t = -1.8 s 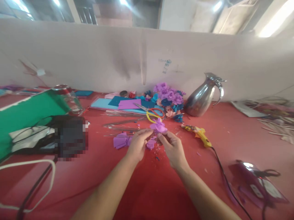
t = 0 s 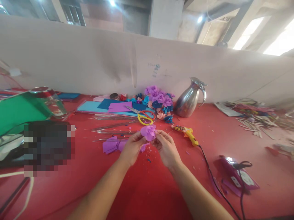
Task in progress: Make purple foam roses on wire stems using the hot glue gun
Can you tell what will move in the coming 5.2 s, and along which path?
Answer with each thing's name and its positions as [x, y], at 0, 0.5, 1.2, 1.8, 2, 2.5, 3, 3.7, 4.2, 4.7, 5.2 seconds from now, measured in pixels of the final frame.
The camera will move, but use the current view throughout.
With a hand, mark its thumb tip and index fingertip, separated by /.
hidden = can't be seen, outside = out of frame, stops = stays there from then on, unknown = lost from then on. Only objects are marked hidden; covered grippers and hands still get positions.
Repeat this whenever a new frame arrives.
purple foam rose on wire stem: [149, 133] [147, 130] [151, 132] [148, 131] [149, 130] [147, 129] [147, 129] [147, 130] [147, 131] [144, 125] [147, 126]
yellow hot glue gun: [188, 133] hidden hidden [195, 130] [192, 133] [170, 139] [165, 139] [166, 139] [169, 137] [185, 136] [187, 138]
left hand: [151, 137]/[151, 133] [148, 136]/[145, 134] [148, 137]/[146, 139] [145, 137]/[145, 137] [144, 137]/[146, 138] [141, 134]/[144, 136] [141, 135]/[144, 135] [142, 135]/[145, 137] [141, 135]/[144, 136] [142, 132]/[141, 131] [145, 133]/[144, 133]
right hand: [155, 133]/[154, 135] [177, 125]/[175, 124] unknown

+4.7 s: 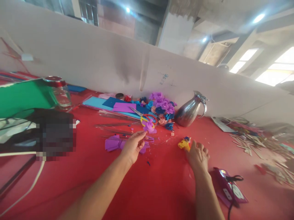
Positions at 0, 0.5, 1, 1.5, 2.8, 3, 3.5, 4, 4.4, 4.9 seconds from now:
purple foam rose on wire stem: [150, 127] [152, 128] [154, 129] [156, 130] [153, 132] [153, 131] [152, 132] [150, 135] [151, 136] [153, 136]
left hand: [147, 133]/[145, 133] [150, 135]/[149, 135] [153, 138]/[151, 136] [156, 140]/[154, 138] [155, 138]/[154, 136] [153, 137]/[150, 136] [157, 141]/[154, 137] [152, 139]/[151, 138] [153, 139]/[151, 141] [155, 142]/[155, 141]
right hand: [186, 147]/[189, 142] [148, 138]/[148, 137] [153, 138]/[152, 138] [157, 137]/[155, 138] [154, 138]/[152, 140] [155, 138]/[153, 140] [154, 140]/[152, 140] [160, 141]/[157, 137] [162, 136]/[159, 140] [163, 135]/[160, 139]

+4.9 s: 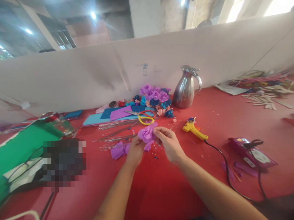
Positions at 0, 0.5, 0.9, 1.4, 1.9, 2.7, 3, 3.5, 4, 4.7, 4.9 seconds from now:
purple foam rose on wire stem: [147, 134] [146, 132] [147, 134] [147, 136] [146, 131] [143, 136] [146, 138] [149, 142] [151, 139] [100, 126] [106, 128]
left hand: [152, 138]/[153, 136] [153, 138]/[152, 135] [152, 140]/[152, 138] [152, 141]/[154, 137] [148, 138]/[148, 138] [150, 140]/[150, 138] [153, 144]/[151, 143] [152, 150]/[152, 144] [153, 143]/[153, 138] [108, 130]/[106, 133] [109, 133]/[109, 136]
right hand: [153, 131]/[153, 135] [156, 129]/[154, 134] [154, 131]/[155, 135] [152, 133]/[153, 136] [157, 131]/[157, 130] [153, 133]/[152, 141] [153, 133]/[155, 141] [154, 131]/[154, 138] [155, 132]/[155, 135] [152, 137]/[152, 138] [142, 149]/[139, 150]

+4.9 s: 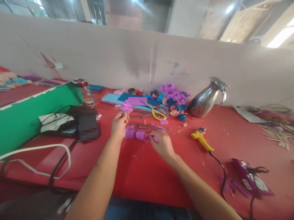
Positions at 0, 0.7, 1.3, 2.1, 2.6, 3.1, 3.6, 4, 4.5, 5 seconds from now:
purple foam rose on wire stem: [126, 108] [130, 110] [151, 114] [160, 126] [166, 129] [167, 128] [170, 130] stops
yellow hot glue gun: [199, 136] [199, 136] [199, 136] [199, 136] [200, 135] [200, 154] [195, 155] [196, 155] [197, 153] [198, 151]
purple foam petal: [164, 122] [164, 122] [164, 128] [172, 138] [173, 145] stops
left hand: [128, 112]/[127, 115] [132, 114]/[130, 114] [164, 124]/[161, 123] [171, 136]/[168, 132] [171, 143]/[171, 144] [170, 143]/[170, 145] [170, 144]/[169, 146] [168, 145]/[167, 146] [170, 146]/[167, 147] [171, 145]/[167, 147]
right hand: [152, 136]/[148, 137] [168, 121]/[168, 121] [168, 129]/[170, 125] [184, 137]/[183, 134] [204, 143]/[203, 138] [200, 162]/[193, 161] [193, 161]/[196, 170] [193, 162]/[196, 169] [194, 160]/[198, 167] [195, 156]/[200, 166]

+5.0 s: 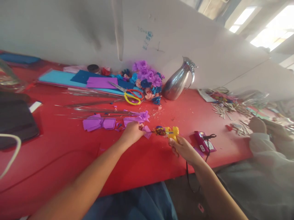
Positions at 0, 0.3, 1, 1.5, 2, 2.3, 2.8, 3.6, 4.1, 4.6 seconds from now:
purple foam rose on wire stem: [144, 116] [144, 117] [146, 121] [142, 117] [130, 104] [129, 105] [137, 116] [132, 106] [131, 108] [131, 109]
yellow hot glue gun: [170, 133] [175, 127] [179, 118] stops
purple foam petal: [147, 132] [147, 132] [147, 131] [146, 131] [155, 105] [157, 102] [156, 103] [147, 106] stops
left hand: [146, 132]/[142, 134] [144, 133]/[144, 134] [147, 131]/[147, 126] [145, 129]/[143, 118] [135, 108]/[139, 110] [133, 109]/[137, 108] [137, 115]/[139, 118] [144, 114]/[140, 115] stops
right hand: [168, 138]/[172, 145] [172, 130]/[172, 138] [151, 131]/[148, 125] [141, 125]/[145, 128] [159, 102]/[158, 104] [162, 100]/[160, 101] [161, 100]/[158, 102] [151, 104]/[148, 108] stops

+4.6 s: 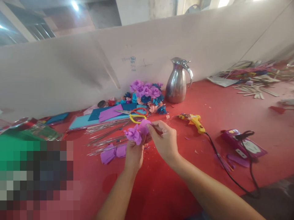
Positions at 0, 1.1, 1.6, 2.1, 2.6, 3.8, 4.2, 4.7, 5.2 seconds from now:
purple foam rose on wire stem: [133, 134] [137, 134] [140, 134] [139, 134] [140, 135] [135, 128] [139, 131] [144, 134] [150, 126]
purple foam petal: [144, 126] [143, 130] [144, 130] [144, 129] [147, 132] hidden hidden hidden hidden
left hand: [149, 135]/[146, 135] [148, 137]/[146, 135] [147, 137]/[150, 135] [146, 138]/[150, 138] [148, 140]/[150, 141] [145, 137]/[148, 140] [148, 137]/[150, 143] [148, 142]/[150, 148] [151, 141]/[154, 140]
right hand: [148, 126]/[147, 129] [144, 130]/[141, 134] [145, 129]/[141, 133] [141, 138]/[139, 135] [145, 139]/[142, 140] [143, 135]/[139, 133] [141, 137]/[141, 140] [144, 142]/[143, 140] [145, 135]/[148, 134]

